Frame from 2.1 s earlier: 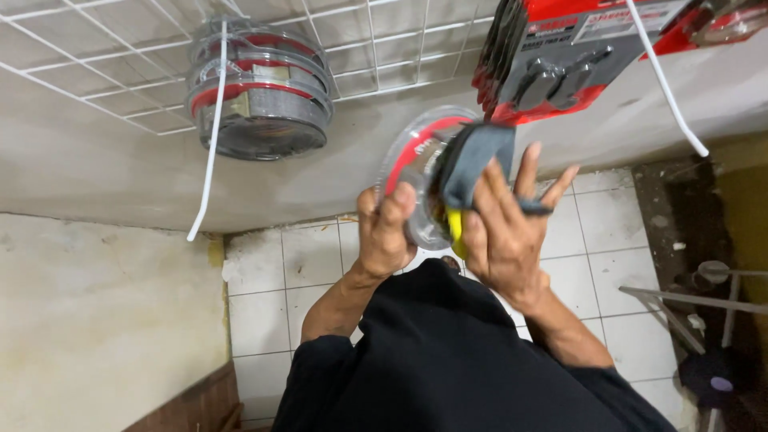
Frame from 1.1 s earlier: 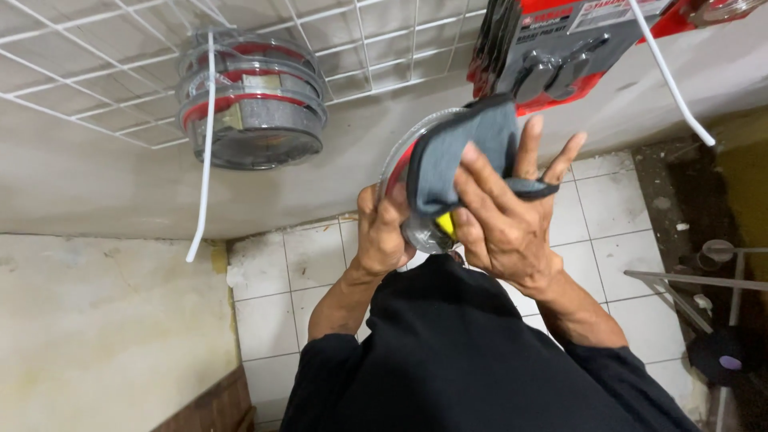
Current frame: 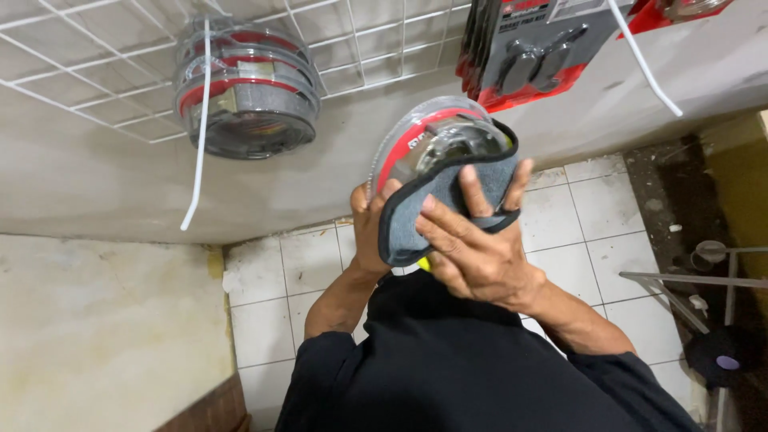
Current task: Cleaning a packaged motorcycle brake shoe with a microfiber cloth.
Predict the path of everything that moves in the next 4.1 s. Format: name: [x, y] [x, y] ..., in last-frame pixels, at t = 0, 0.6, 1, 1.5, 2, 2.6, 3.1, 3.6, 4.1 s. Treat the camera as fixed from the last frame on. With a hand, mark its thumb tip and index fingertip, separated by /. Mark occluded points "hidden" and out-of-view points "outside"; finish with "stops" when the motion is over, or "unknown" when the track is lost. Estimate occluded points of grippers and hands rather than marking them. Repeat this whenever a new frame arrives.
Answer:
round clear brake shoe package: [439, 168] [424, 164] [417, 173] [411, 163] [441, 159] [437, 170] [426, 162] [445, 177] [437, 168]
gray and yellow microfiber cloth: [446, 202] [456, 201] [476, 177] [453, 186] [455, 192] [470, 169] [489, 161] [493, 154] [489, 160]
left hand: [422, 218]/[401, 189] [387, 197]/[393, 163] [394, 203]/[400, 169] [364, 196]/[379, 191] [427, 202]/[405, 181] [413, 197]/[411, 208] [421, 202]/[398, 177] [416, 193]/[423, 222] [422, 185]/[419, 182]
right hand: [445, 241]/[424, 202] [456, 236]/[444, 201] [465, 211]/[458, 173] [463, 216]/[450, 180] [445, 227]/[432, 199] [459, 204]/[448, 159] [475, 198]/[470, 154] [476, 188]/[467, 142] [480, 198]/[472, 153]

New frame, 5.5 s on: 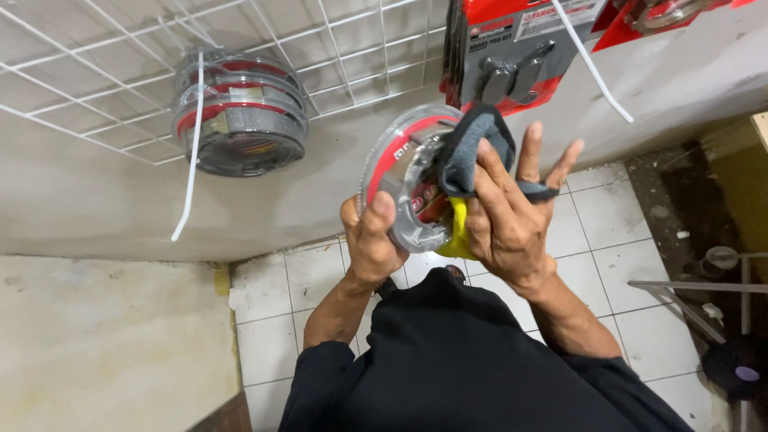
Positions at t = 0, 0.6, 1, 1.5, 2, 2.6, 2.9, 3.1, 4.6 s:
round clear brake shoe package: [418, 178] [422, 175] [419, 177] [447, 157] [410, 158] [434, 142] [421, 153] [420, 158] [419, 166]
gray and yellow microfiber cloth: [474, 164] [479, 158] [473, 176] [435, 194] [450, 214] [423, 153] [439, 195] [455, 207] [461, 144]
left hand: [391, 201]/[403, 190] [417, 211]/[403, 201] [400, 207]/[401, 205] [389, 186]/[423, 213] [387, 194]/[376, 177] [362, 182]/[368, 156] [336, 162]/[366, 135] [349, 152]/[391, 132] [421, 202]/[417, 197]
right hand: [469, 200]/[460, 161] [476, 174]/[475, 129] [486, 167]/[470, 132] [425, 229]/[416, 189] [500, 153]/[461, 164] [397, 197]/[379, 173] [408, 228]/[386, 227] [430, 232]/[415, 242] [469, 144]/[457, 109]

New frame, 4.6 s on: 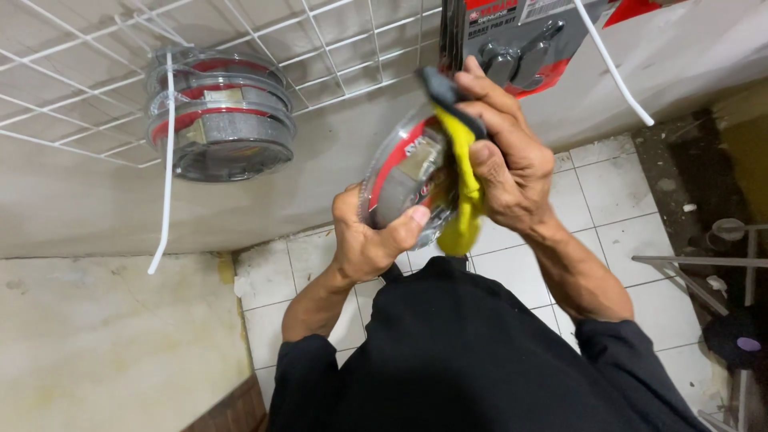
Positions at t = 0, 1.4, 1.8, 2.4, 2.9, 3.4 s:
round clear brake shoe package: [414, 178] [398, 180] [417, 152] [400, 159] [412, 166] [411, 180]
gray and yellow microfiber cloth: [458, 154] [445, 162] [474, 153] [478, 138] [461, 168] [470, 144]
left hand: [417, 217]/[412, 211] [407, 217]/[406, 199] [415, 270]/[394, 168] [391, 211]/[386, 167] [389, 220]/[391, 191] [394, 237]/[398, 195]
right hand: [468, 154]/[454, 115] [454, 160]/[443, 123] [478, 152]/[477, 110] [470, 181]/[488, 124] [433, 216]/[415, 186] [447, 193]/[425, 164]

